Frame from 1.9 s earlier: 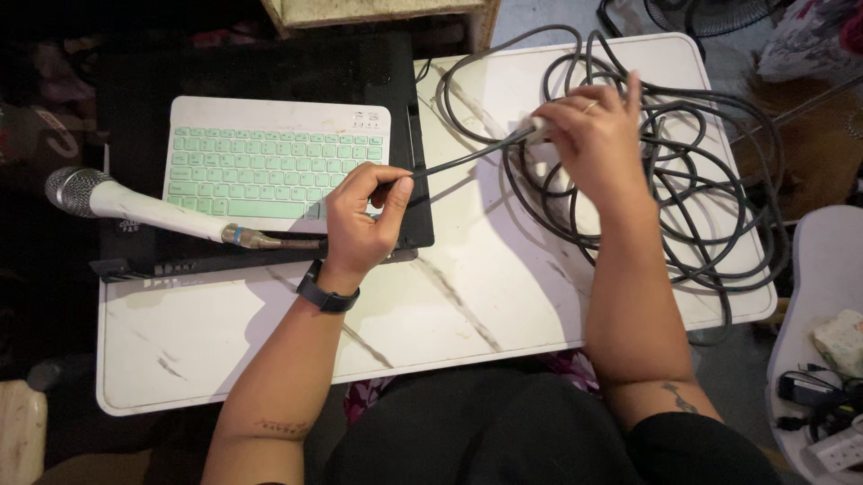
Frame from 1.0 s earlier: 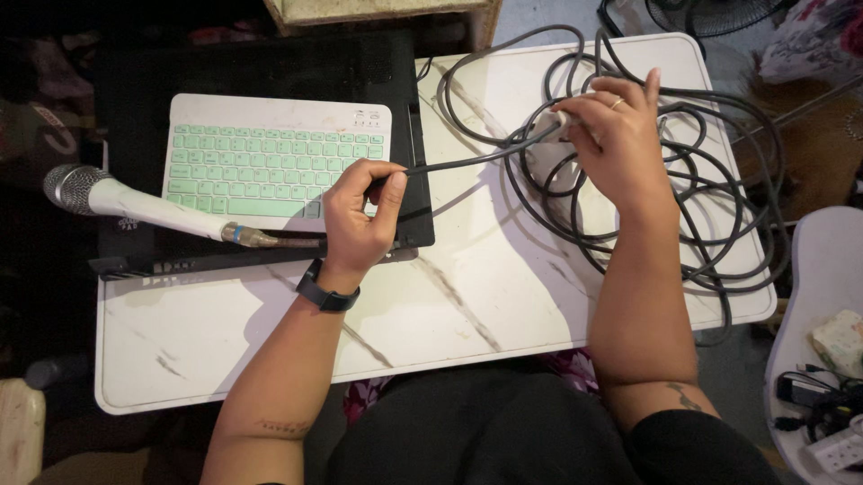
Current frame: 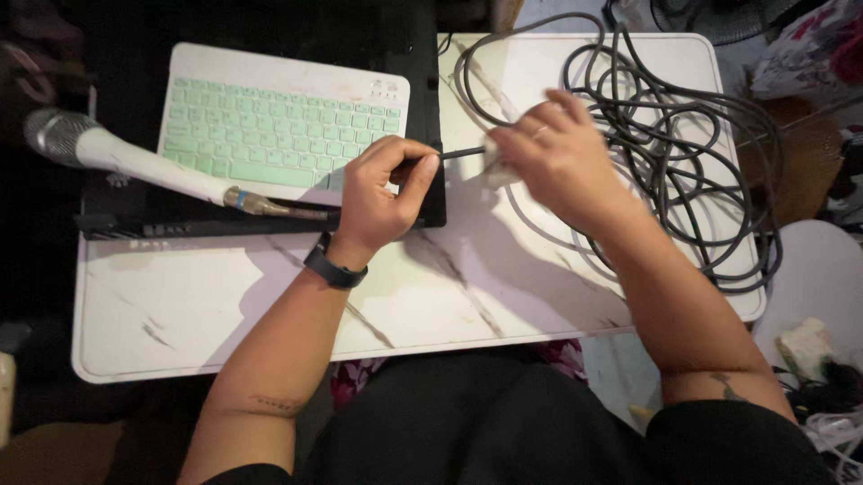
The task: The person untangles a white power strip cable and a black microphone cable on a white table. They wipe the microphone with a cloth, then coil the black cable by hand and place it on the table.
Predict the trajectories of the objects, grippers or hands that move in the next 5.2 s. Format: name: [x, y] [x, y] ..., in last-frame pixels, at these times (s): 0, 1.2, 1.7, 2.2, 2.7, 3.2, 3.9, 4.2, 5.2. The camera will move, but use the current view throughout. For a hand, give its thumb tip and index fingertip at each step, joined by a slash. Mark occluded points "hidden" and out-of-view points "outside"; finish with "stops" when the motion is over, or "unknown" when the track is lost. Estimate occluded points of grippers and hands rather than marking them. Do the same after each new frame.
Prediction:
small white cloth: [498, 164] [482, 163] [467, 182] [568, 152] [585, 146] [445, 157] [551, 170] [586, 148] [439, 181]
black microphone cable: [654, 155] [645, 158] [644, 153] [631, 198] [638, 200] [656, 157] [651, 218] [636, 199] [656, 162]
right hand: [498, 151]/[492, 132] [486, 164]/[486, 135] [467, 171]/[465, 148] [580, 147]/[574, 129] [599, 139]/[590, 116] [452, 161]/[448, 121] [558, 165]/[551, 150] [596, 145]/[591, 124] [453, 173]/[453, 153]

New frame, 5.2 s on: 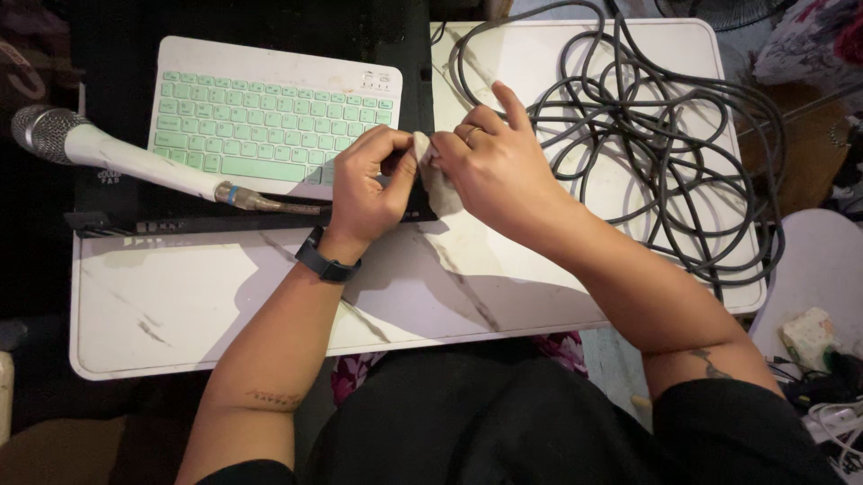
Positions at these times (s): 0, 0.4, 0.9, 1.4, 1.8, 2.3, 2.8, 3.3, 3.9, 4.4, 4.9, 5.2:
small white cloth: [431, 172] [495, 186] [581, 137] [566, 139] [437, 148] [449, 176] [542, 152] [583, 138] [433, 160] [488, 163] [582, 131] [591, 107]
black microphone cable: [647, 151] [652, 151] [637, 189] [638, 194] [654, 154] [648, 153] [658, 161] [631, 194] [652, 160] [678, 149] [650, 182] [655, 180]
right hand: [446, 164]/[445, 144] [491, 170]/[488, 155] [594, 130]/[593, 115] [587, 134]/[571, 108] [437, 155]/[432, 108] [452, 164]/[448, 143] [548, 137]/[548, 128] [602, 126]/[593, 111] [446, 162]/[439, 123] [497, 151]/[481, 134] [592, 129]/[591, 104] [603, 103]/[601, 80]

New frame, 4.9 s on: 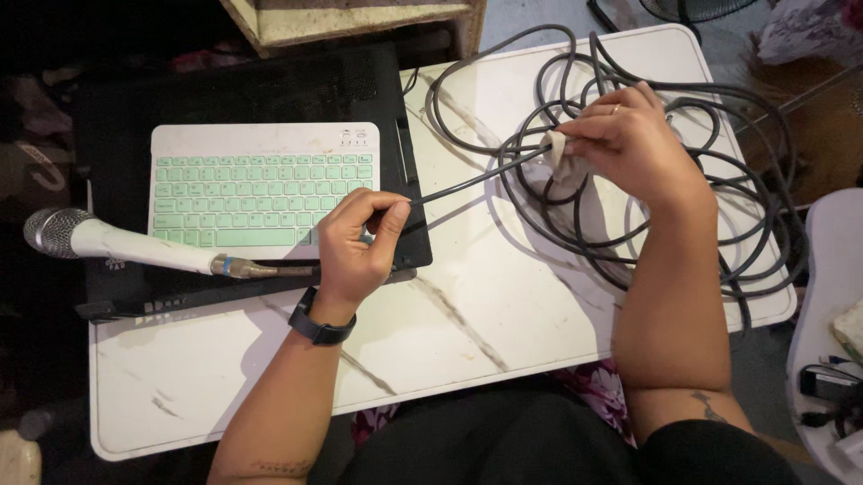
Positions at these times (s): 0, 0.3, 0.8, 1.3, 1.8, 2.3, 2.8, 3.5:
small white cloth: [561, 156] [564, 134] [402, 208] [461, 197] [537, 162] [536, 118] [406, 206] [555, 139]
black microphone cable: [631, 202] [631, 203] [640, 174] [640, 175] [612, 214] [654, 188] [629, 180] [610, 207]
right hand: [571, 153]/[565, 130] [575, 129]/[570, 108] [419, 212]/[400, 176] [467, 183]/[459, 171] [549, 155]/[536, 140] [557, 129]/[545, 105] [430, 206]/[410, 181] [565, 124]/[561, 115]

